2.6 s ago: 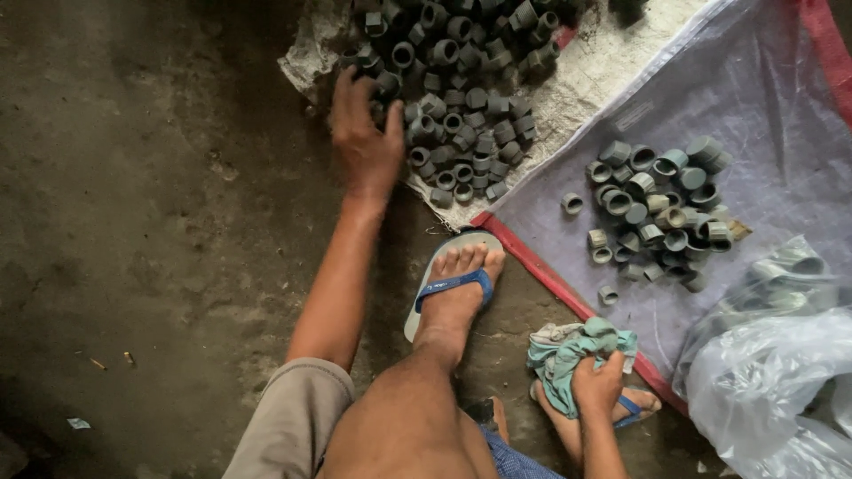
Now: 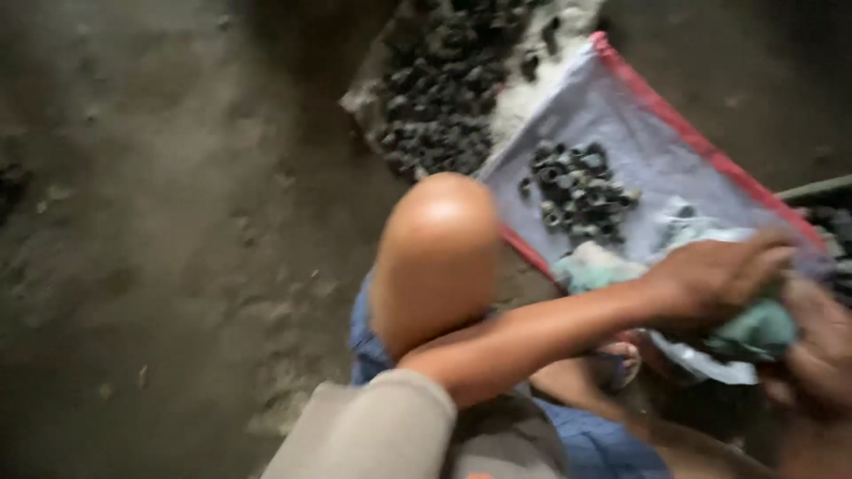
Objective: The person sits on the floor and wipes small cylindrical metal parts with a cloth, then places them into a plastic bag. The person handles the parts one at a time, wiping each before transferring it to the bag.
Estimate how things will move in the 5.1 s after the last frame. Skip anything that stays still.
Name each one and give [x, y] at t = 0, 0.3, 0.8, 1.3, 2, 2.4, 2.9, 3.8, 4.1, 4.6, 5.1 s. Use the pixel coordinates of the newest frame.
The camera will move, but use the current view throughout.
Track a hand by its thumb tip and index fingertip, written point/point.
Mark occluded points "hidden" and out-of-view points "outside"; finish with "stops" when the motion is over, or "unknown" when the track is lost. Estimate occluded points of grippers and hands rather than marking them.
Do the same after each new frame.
light green cloth: [739, 326] [746, 270] [663, 316] [683, 300] [659, 315] [661, 315] [631, 329] [616, 307] [645, 321] [659, 319] [660, 303]
small gray cylindrical part: hidden hidden [689, 259] [694, 278] [718, 313] [668, 284] [634, 259] hidden hidden hidden hidden
small gray cylindrical part: hidden hidden hidden hidden hidden hidden hidden hidden [558, 217] [590, 244] [672, 290]
left hand: [771, 289]/[793, 265] [672, 249]/[706, 236] [679, 244]/[689, 263] [700, 292]/[709, 278] [716, 317]/[733, 281] [670, 278]/[674, 267] [635, 263]/[636, 255] [550, 211]/[549, 206] [555, 230]/[564, 220] [593, 245]/[588, 240] [666, 285]/[688, 289]
right hand: [746, 361]/[766, 318] [799, 319]/[772, 289] [701, 300]/[724, 259] [716, 290]/[708, 296] [693, 316]/[686, 309] [688, 304]/[701, 289] [649, 347]/[633, 327] [593, 370]/[595, 368] [623, 376]/[612, 373] [699, 323]/[687, 323] [678, 315]/[715, 275]

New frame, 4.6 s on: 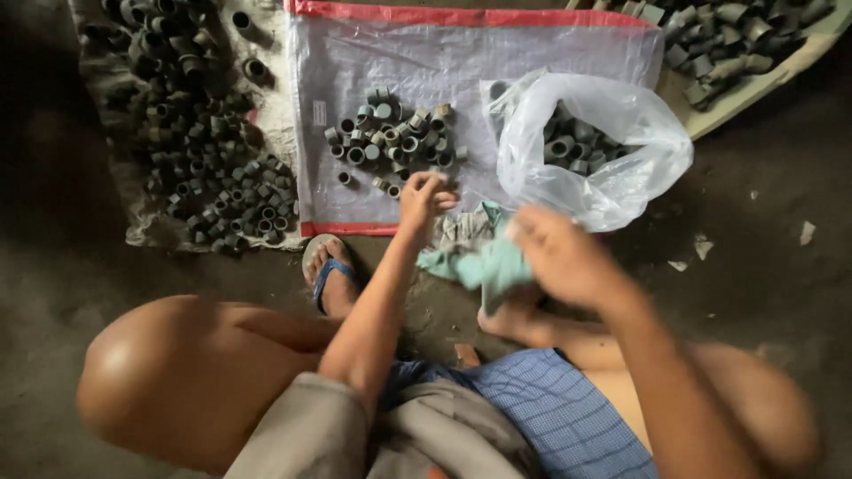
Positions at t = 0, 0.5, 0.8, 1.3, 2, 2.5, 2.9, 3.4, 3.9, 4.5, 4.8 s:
light green cloth: [482, 253] [469, 241] [478, 262] [452, 217] [492, 253] [483, 282] [483, 268] [497, 242] [512, 234] [516, 237] [512, 245]
small gray cylindrical part: [441, 181] [492, 204] [487, 203] [478, 202] [485, 214] hidden hidden hidden hidden hidden hidden
small gray cylindrical part: hidden hidden hidden hidden hidden hidden [433, 166] [463, 176] [476, 190] [499, 216] [487, 211]
left hand: [442, 181]/[438, 177] [481, 204]/[504, 191] [486, 215]/[507, 204] [486, 203]/[478, 196] [494, 213]/[489, 207] [541, 147]/[519, 145] [441, 177]/[429, 163] [459, 172]/[447, 158] [502, 205]/[508, 190] [489, 207]/[506, 187] [477, 192]/[493, 202]
right hand: [515, 231]/[508, 237] [488, 242]/[491, 182] [500, 233]/[488, 198] [499, 222]/[484, 192] [510, 237]/[494, 223] [490, 324]/[493, 327] [493, 337]/[481, 316] [538, 224]/[520, 209] [537, 202]/[524, 194] [516, 228]/[522, 214] [529, 219]/[530, 207]

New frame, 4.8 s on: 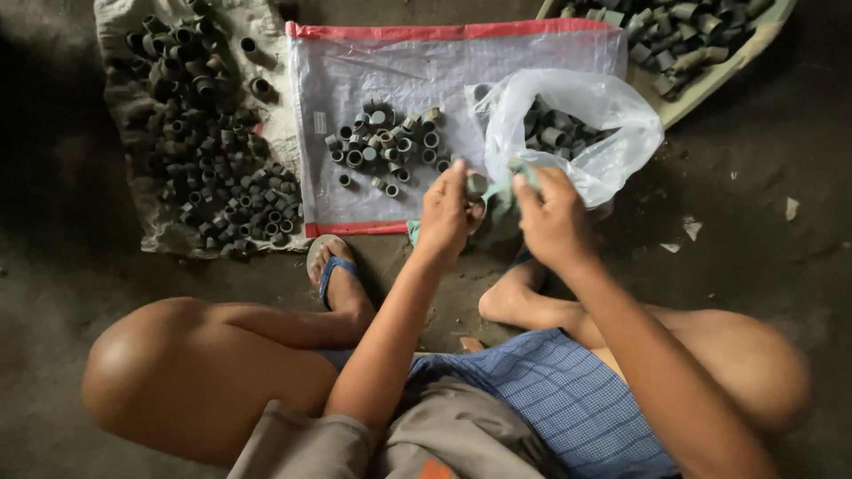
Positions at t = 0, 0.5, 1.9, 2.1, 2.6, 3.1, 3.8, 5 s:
light green cloth: [499, 210] [496, 217] [464, 236] [462, 235] [507, 184] [514, 194] [489, 224] [482, 230]
small gray cylindrical part: [428, 202] [428, 202] [428, 202] [424, 200] [492, 173] [504, 181] [497, 166] [527, 181]
left hand: [464, 167]/[480, 177] [475, 172]/[468, 159] [427, 202]/[424, 182] [429, 212]/[426, 201] [501, 182]/[498, 175] [506, 191]/[497, 154] [494, 170]/[493, 155] [453, 168]/[456, 150]
right hand: [512, 183]/[512, 174] [499, 199]/[515, 185] [493, 282]/[493, 276] [497, 263]/[494, 263] [510, 171]/[508, 159] [522, 185]/[509, 199] [515, 202]/[499, 190] [497, 289]/[508, 290]

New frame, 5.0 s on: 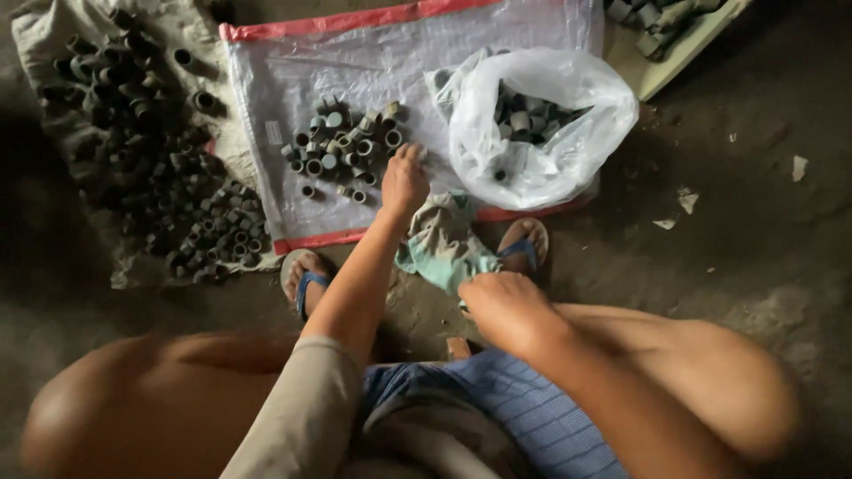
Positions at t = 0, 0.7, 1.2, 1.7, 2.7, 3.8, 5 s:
light green cloth: [446, 245] [472, 247] [461, 250] [439, 240] [444, 232] hidden [403, 275]
small gray cylindrical part: [422, 155] [422, 155] [422, 155] [415, 155] [429, 197] [376, 180] hidden
left hand: [421, 169]/[421, 149] [499, 184]/[500, 171] [527, 188]/[520, 158] [417, 178]/[426, 161] [422, 212]/[429, 210] [370, 200]/[370, 161] [430, 182]/[422, 177]
right hand: [466, 307]/[478, 306] [488, 290]/[489, 303] [479, 285]/[487, 297] [469, 296]/[478, 292] [457, 195]/[445, 178] [380, 232]/[371, 214] [388, 332]/[392, 323]

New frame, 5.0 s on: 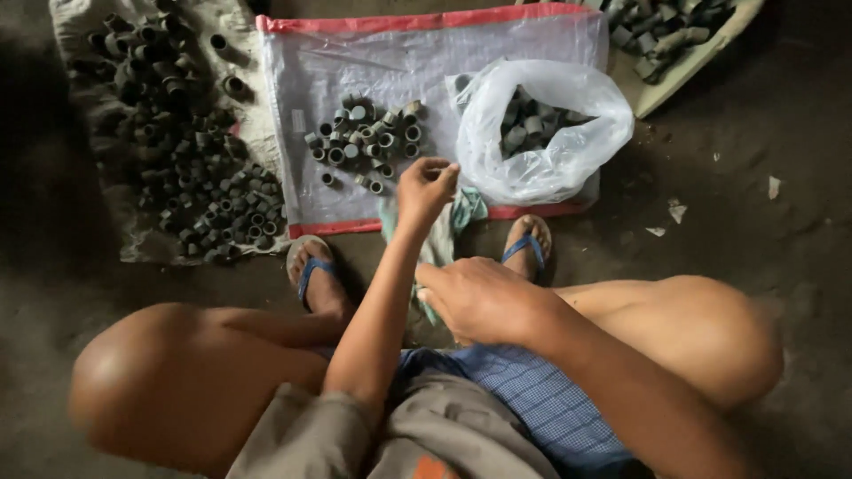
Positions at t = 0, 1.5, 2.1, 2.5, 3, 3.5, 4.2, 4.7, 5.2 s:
light green cloth: [442, 233] [470, 170] [460, 198] [472, 203] [477, 191] [472, 185] [476, 190] [496, 187] [469, 229]
small gray cylindrical part: [434, 172] [465, 130] [463, 139] [477, 160] hidden hidden hidden hidden hidden
small gray cylindrical part: [375, 186] [375, 186] [375, 186] [375, 186] [375, 186] [399, 167] [443, 123] [487, 144] hidden
left hand: [457, 163]/[448, 160] [462, 134]/[446, 134] [456, 139]/[456, 119] [477, 176]/[471, 140] [367, 184]/[362, 189] [403, 158]/[399, 163] [437, 115]/[435, 136] [488, 148]/[492, 126] [464, 160]/[464, 160]
right hand: [427, 285]/[427, 280] [475, 145]/[494, 174] [464, 177]/[473, 177] [499, 164]/[489, 167] [529, 120]/[532, 156] [505, 138]/[500, 167] [489, 159]/[485, 152] [499, 148]/[488, 154] [462, 265]/[457, 262]

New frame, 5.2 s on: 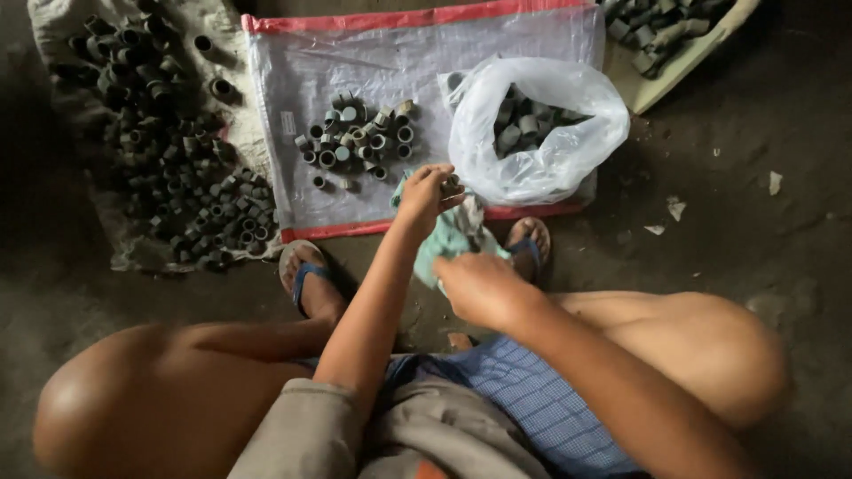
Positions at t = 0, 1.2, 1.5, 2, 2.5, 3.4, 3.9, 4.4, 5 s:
light green cloth: [455, 242] [466, 221] [460, 219] [468, 200] [475, 214] [456, 206] [487, 200] [466, 225] [463, 237]
small gray cylindrical part: hidden [400, 143] [407, 154] [472, 166] [481, 153] hidden hidden hidden hidden
small gray cylindrical part: hidden hidden hidden [398, 153] [398, 153] [401, 165] [461, 180] [477, 197] [463, 193]
left hand: [451, 169]/[451, 168] [407, 158]/[411, 149] [420, 160]/[413, 151] [485, 171]/[476, 154] [475, 155]/[492, 142] [407, 171]/[406, 165] [460, 179]/[462, 171] [475, 194]/[476, 189] [467, 188]/[474, 183]
right hand: [449, 279]/[444, 275] [470, 273]/[467, 271] [484, 258]/[480, 255] [489, 187]/[474, 168] [487, 181]/[485, 161] [466, 217]/[470, 210] [526, 155]/[519, 152] [482, 214]/[488, 147] [483, 211]/[465, 182]

